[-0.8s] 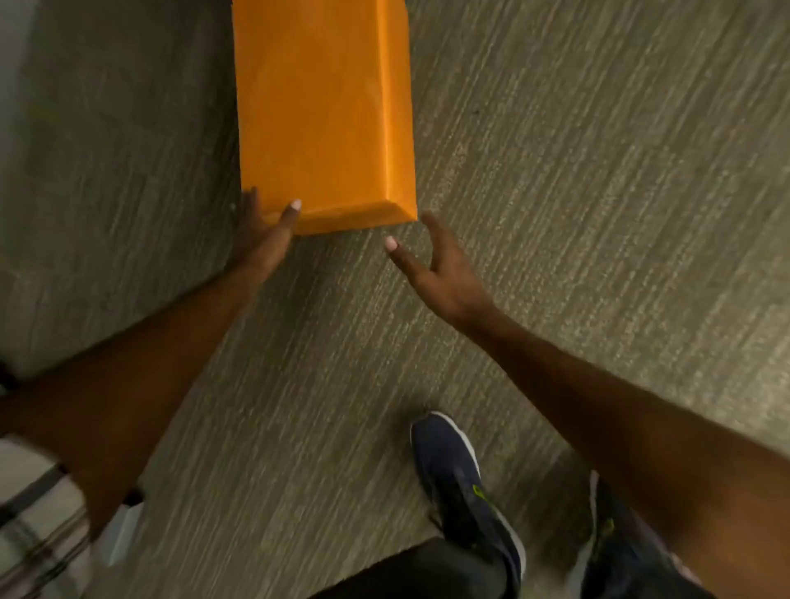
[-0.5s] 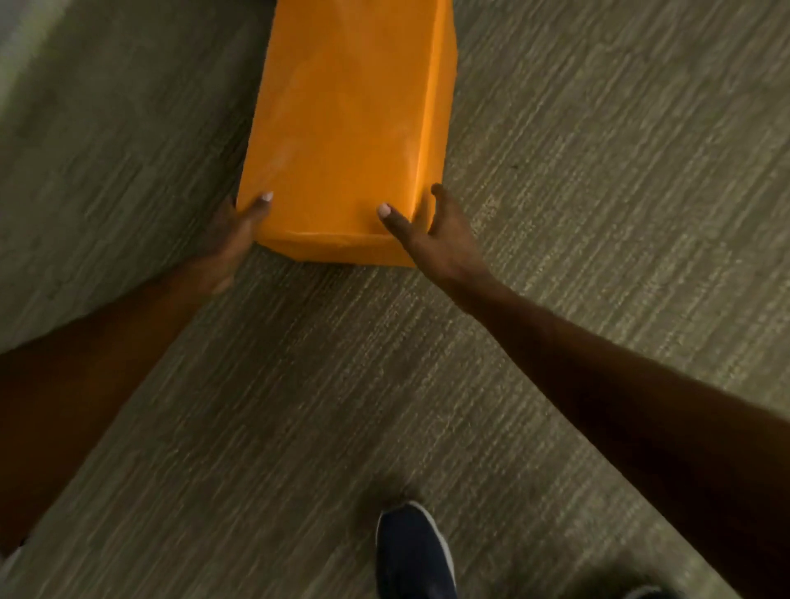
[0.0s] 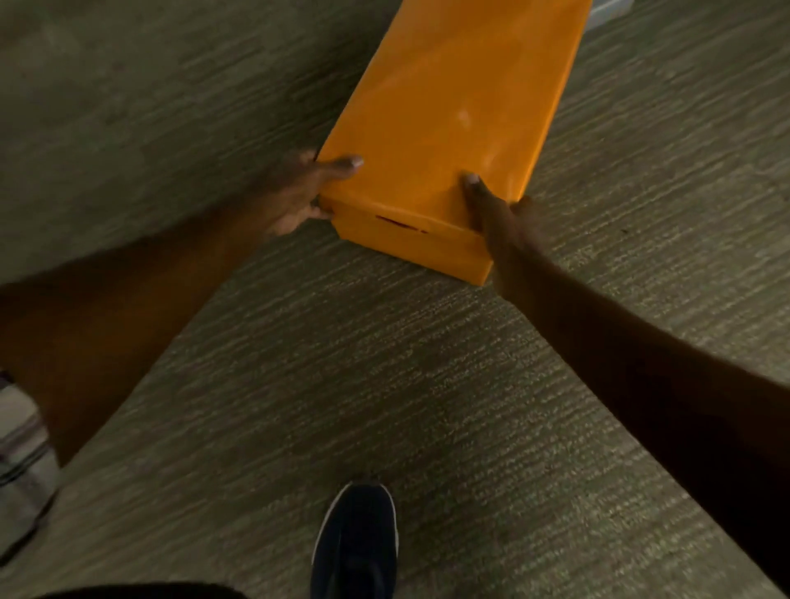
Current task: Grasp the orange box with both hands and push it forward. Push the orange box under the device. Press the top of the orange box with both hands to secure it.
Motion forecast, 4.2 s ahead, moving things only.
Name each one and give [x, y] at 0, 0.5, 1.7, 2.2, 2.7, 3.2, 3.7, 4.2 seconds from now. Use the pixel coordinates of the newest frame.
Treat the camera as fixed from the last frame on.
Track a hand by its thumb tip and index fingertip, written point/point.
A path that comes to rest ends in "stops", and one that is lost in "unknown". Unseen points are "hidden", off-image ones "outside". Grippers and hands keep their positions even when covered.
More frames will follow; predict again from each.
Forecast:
orange box: [451, 124] [223, 174] outside outside outside outside outside outside
left hand: [365, 159]/[348, 153] [159, 252]/[156, 246] outside outside outside outside outside outside
right hand: [465, 174]/[499, 189] [298, 224]/[322, 199] [105, 464]/[120, 427] [107, 456]/[127, 429] [71, 448]/[94, 410] outside/[1, 331] outside outside

